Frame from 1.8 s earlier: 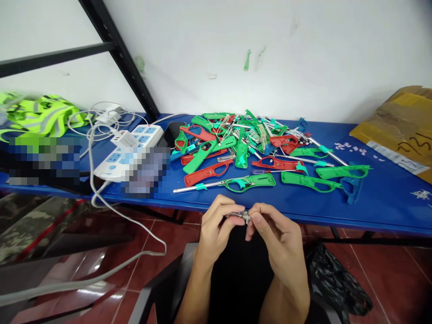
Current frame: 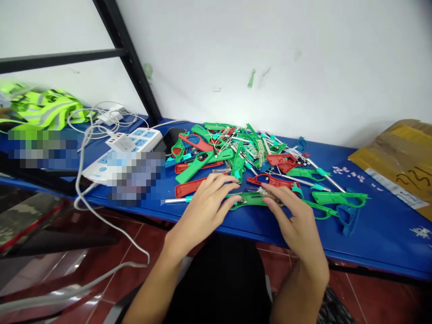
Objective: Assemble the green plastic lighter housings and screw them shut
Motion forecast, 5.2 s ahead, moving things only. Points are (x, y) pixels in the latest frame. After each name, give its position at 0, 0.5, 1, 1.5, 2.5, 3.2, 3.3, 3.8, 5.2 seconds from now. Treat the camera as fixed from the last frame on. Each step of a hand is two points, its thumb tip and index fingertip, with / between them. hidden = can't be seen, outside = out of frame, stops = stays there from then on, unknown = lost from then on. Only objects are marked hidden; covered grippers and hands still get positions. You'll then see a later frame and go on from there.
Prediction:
clear lighter fuel tank: (269, 193) (262, 201) (254, 196) (250, 197) (249, 198) (246, 197) (245, 197) (242, 198) (250, 201)
left hand: (240, 196)/(243, 190) (242, 190)/(237, 197) (236, 195)/(237, 198) (235, 196)/(235, 198) (236, 197)/(236, 198) (234, 196)/(235, 199) (234, 197)/(235, 199) (235, 196)/(235, 200) (238, 214)/(241, 203)
right hand: (265, 199)/(261, 186) (254, 201)/(256, 196) (250, 198)/(245, 193) (249, 202)/(243, 195) (250, 202)/(243, 195) (253, 202)/(239, 193) (252, 201)/(238, 192) (249, 200)/(233, 191) (249, 203)/(238, 196)

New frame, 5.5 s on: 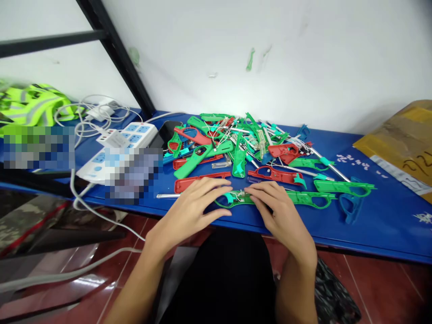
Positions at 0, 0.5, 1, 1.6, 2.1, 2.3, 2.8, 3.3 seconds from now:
left hand: (229, 210)/(233, 190) (204, 200)/(208, 194) (206, 198)/(211, 196) (206, 197)/(210, 194) (208, 196)/(211, 196) (210, 194)/(212, 192) (211, 194)/(213, 192) (212, 196)/(216, 197)
right hand: (251, 197)/(238, 190) (244, 203)/(237, 190) (243, 205)/(235, 193) (245, 205)/(237, 196) (245, 203)/(237, 197) (245, 202)/(237, 193) (293, 203)/(284, 189) (294, 200)/(294, 169)

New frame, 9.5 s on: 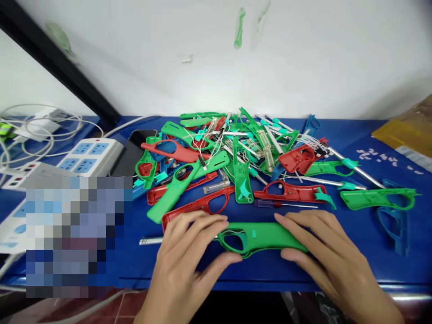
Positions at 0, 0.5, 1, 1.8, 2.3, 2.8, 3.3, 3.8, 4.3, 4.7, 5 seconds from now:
green lighter body with metal tube: (247, 253) (247, 253) (247, 253) (248, 250) (244, 249) (245, 244) (245, 241) (244, 241) (247, 235) (248, 237) (247, 238)
left hand: (233, 250)/(229, 226) (239, 254)/(232, 231) (242, 256)/(234, 233) (222, 245)/(228, 224) (217, 243)/(220, 231) (229, 247)/(231, 228) (230, 248)/(234, 221) (230, 255)/(234, 228) (228, 253)/(235, 229) (223, 255)/(239, 235) (224, 258)/(240, 237)
right hand: (285, 249)/(274, 218) (288, 246)/(276, 224) (281, 251)/(275, 228) (275, 251)/(265, 228) (273, 252)/(261, 229) (274, 251)/(260, 228) (275, 252)/(261, 230) (276, 252)/(257, 229) (276, 244)/(260, 228) (279, 246)/(261, 231) (279, 250)/(260, 233)

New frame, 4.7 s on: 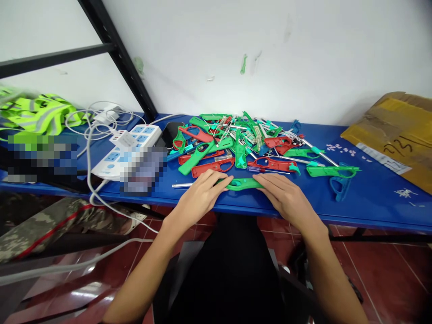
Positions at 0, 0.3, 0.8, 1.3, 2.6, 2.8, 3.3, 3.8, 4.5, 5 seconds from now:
green lighter housing half: (245, 183) (244, 183) (245, 185) (246, 186) (246, 186) (249, 183) (329, 155) (337, 161) (300, 151) (300, 151)
green lighter housing half: (332, 171) (332, 171) (332, 171) (332, 171) (332, 171) (332, 171) (332, 171) (332, 171) (314, 163) (304, 155)
left hand: (226, 189)/(236, 179) (226, 190)/(237, 178) (233, 195)/(234, 180) (231, 194)/(233, 181) (232, 194)/(232, 182) (232, 194)/(232, 175) (228, 151)/(230, 145) (240, 173)/(248, 159) (228, 219)/(245, 214) (243, 191)/(246, 176)
right hand: (260, 189)/(249, 178) (260, 190)/(248, 176) (259, 192)/(248, 178) (257, 195)/(255, 172) (259, 192)/(253, 181) (264, 188)/(260, 176) (330, 162)/(336, 153) (341, 158)/(337, 158) (324, 168)/(314, 169) (309, 159)/(309, 159)

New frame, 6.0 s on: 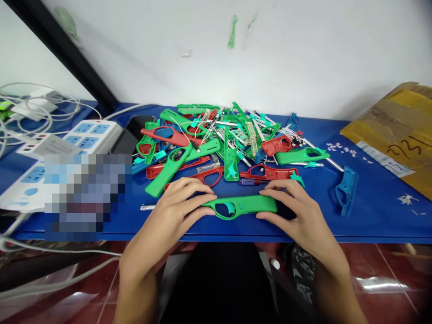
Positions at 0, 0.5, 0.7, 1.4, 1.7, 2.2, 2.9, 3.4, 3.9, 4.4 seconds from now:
green lighter housing half: (243, 205) (242, 205) (242, 207) (241, 206) (241, 206) (274, 187) (308, 178) (314, 183) (316, 188) (316, 188)
green lighter housing half: (192, 111) (192, 111) (192, 111) (192, 111) (192, 111) (192, 111) (192, 111) (165, 62) (229, 176) (246, 194)
left hand: (214, 211)/(220, 203) (215, 211)/(216, 205) (213, 209)/(217, 205) (218, 214)/(221, 200) (218, 215)/(221, 199) (207, 200)/(201, 168) (180, 120)/(177, 116) (176, 87)/(171, 92) (257, 190)/(257, 200) (211, 218)/(200, 175)
right hand: (258, 214)/(258, 197) (257, 213)/(256, 196) (256, 214)/(256, 197) (255, 213)/(254, 195) (256, 213)/(256, 195) (285, 197)/(291, 184) (305, 173)/(316, 169) (308, 174)/(313, 168) (250, 192)/(239, 167) (266, 205)/(257, 185)

